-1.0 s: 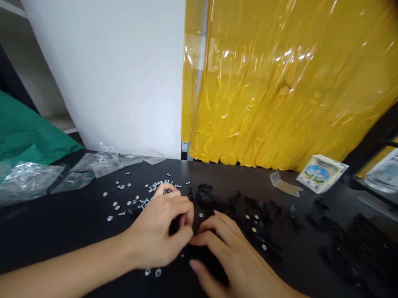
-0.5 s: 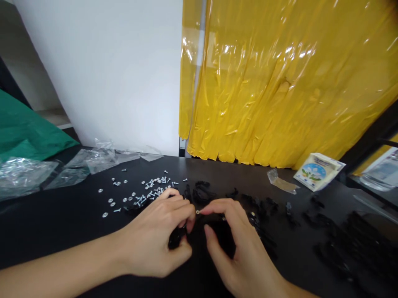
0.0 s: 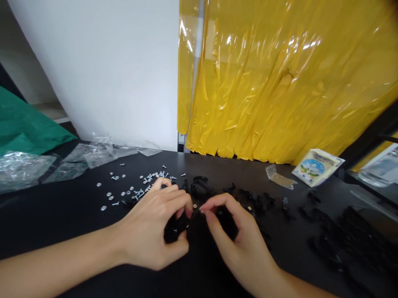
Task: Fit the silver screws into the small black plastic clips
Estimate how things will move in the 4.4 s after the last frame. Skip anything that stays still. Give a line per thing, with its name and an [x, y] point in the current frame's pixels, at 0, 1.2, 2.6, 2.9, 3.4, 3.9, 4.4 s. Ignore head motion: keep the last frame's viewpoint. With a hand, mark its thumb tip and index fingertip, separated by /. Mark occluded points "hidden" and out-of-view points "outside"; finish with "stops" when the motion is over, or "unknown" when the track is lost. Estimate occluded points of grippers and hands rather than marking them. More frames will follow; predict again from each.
small black plastic clip: [176, 228] [199, 207] [199, 209] [199, 209] [198, 210] [196, 211] [198, 208]
left hand: [179, 228]/[186, 221] [191, 210]/[195, 211] [186, 208]/[193, 209] [188, 208]/[194, 206] [186, 209]/[192, 209] [184, 207]/[187, 220] [187, 211]/[194, 209]
right hand: [212, 215]/[204, 212] [204, 212]/[198, 204] [205, 211]/[198, 202] [205, 211]/[198, 202] [201, 215]/[197, 208] [201, 218]/[195, 210] [202, 215]/[197, 206]

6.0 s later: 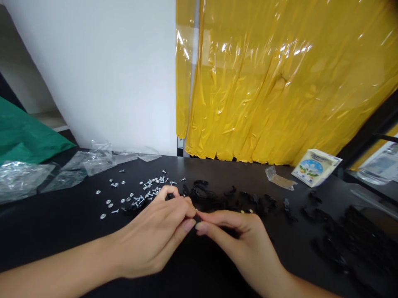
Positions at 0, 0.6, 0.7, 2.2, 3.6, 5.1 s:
small black plastic clip: [197, 219] [200, 215] [198, 217] [201, 212] [198, 216] [197, 221]
left hand: [188, 220]/[194, 229] [189, 219]/[194, 221] [188, 220]/[195, 224] [188, 216]/[193, 216] [186, 217]/[193, 220] [184, 219]/[191, 226]
right hand: [199, 228]/[195, 220] [202, 222]/[199, 214] [200, 227]/[200, 220] [203, 219]/[201, 213] [202, 225]/[199, 218] [200, 231]/[198, 223]

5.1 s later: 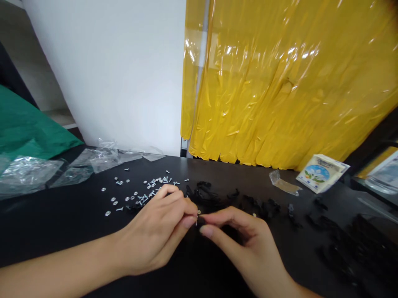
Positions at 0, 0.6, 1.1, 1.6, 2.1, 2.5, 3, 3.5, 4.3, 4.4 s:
small black plastic clip: [201, 222] [198, 220] [199, 219] [199, 218] [199, 206] [203, 207] [196, 203] [196, 209] [200, 212] [200, 209]
left hand: [189, 219]/[195, 227] [187, 229]/[193, 237] [196, 224]/[194, 227] [194, 224]/[192, 232] [196, 221]/[192, 224] [198, 216]/[192, 232] [190, 210]/[188, 223] [192, 214]/[187, 226] [193, 213]/[192, 225] [195, 212]/[189, 226]
right hand: [204, 233]/[202, 224] [200, 230]/[201, 223] [202, 235]/[203, 220] [202, 232]/[201, 217] [200, 215]/[197, 209] [209, 218]/[205, 211] [198, 214]/[197, 206] [199, 220]/[199, 211] [201, 223]/[203, 217] [202, 223]/[203, 215]

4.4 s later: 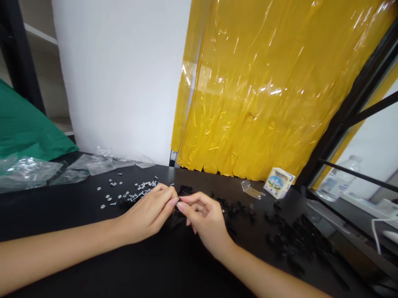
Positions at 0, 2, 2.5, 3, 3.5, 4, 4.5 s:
small black plastic clip: [179, 199] hidden [176, 204] [173, 192] [178, 199] [174, 203] [179, 200]
left hand: [175, 201]/[171, 213] [172, 201]/[165, 216] [170, 208]/[165, 214] [169, 205]/[174, 204] [173, 203]/[169, 217] [173, 196]/[164, 218] [174, 200]/[173, 209]

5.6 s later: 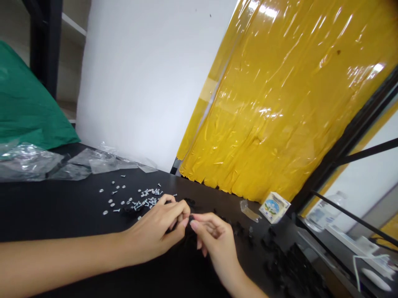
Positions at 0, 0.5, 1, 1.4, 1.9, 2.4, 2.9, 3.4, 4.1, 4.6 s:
left hand: [187, 221]/[184, 228] [189, 217]/[188, 217] [188, 217]/[187, 221] [189, 216]/[188, 224] [189, 219]/[189, 222] [188, 221]/[185, 232] [190, 217]/[188, 223] [188, 216]/[187, 222] [191, 216]/[192, 215] [192, 216]/[191, 215]
right hand: [191, 223]/[190, 220] [196, 219]/[193, 216] [194, 222]/[193, 220] [195, 221]/[193, 219] [194, 222]/[192, 220] [194, 224]/[191, 222] [196, 221]/[194, 218] [196, 222]/[193, 217] [199, 218]/[197, 215] [200, 218]/[198, 214]

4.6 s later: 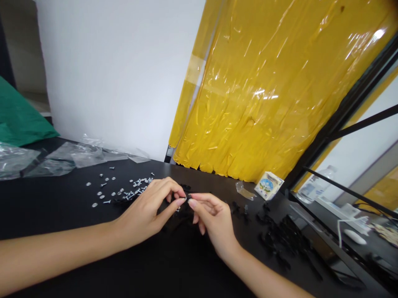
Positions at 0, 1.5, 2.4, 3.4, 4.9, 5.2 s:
left hand: [182, 200]/[182, 200] [183, 202]/[180, 200] [181, 194]/[179, 197] [183, 196]/[182, 199] [186, 221]/[200, 223] [192, 238]/[209, 225]
right hand: [190, 202]/[189, 199] [192, 199]/[191, 196] [189, 204]/[186, 195] [190, 206]/[191, 188] [218, 191]/[206, 193] [213, 194]/[201, 198]

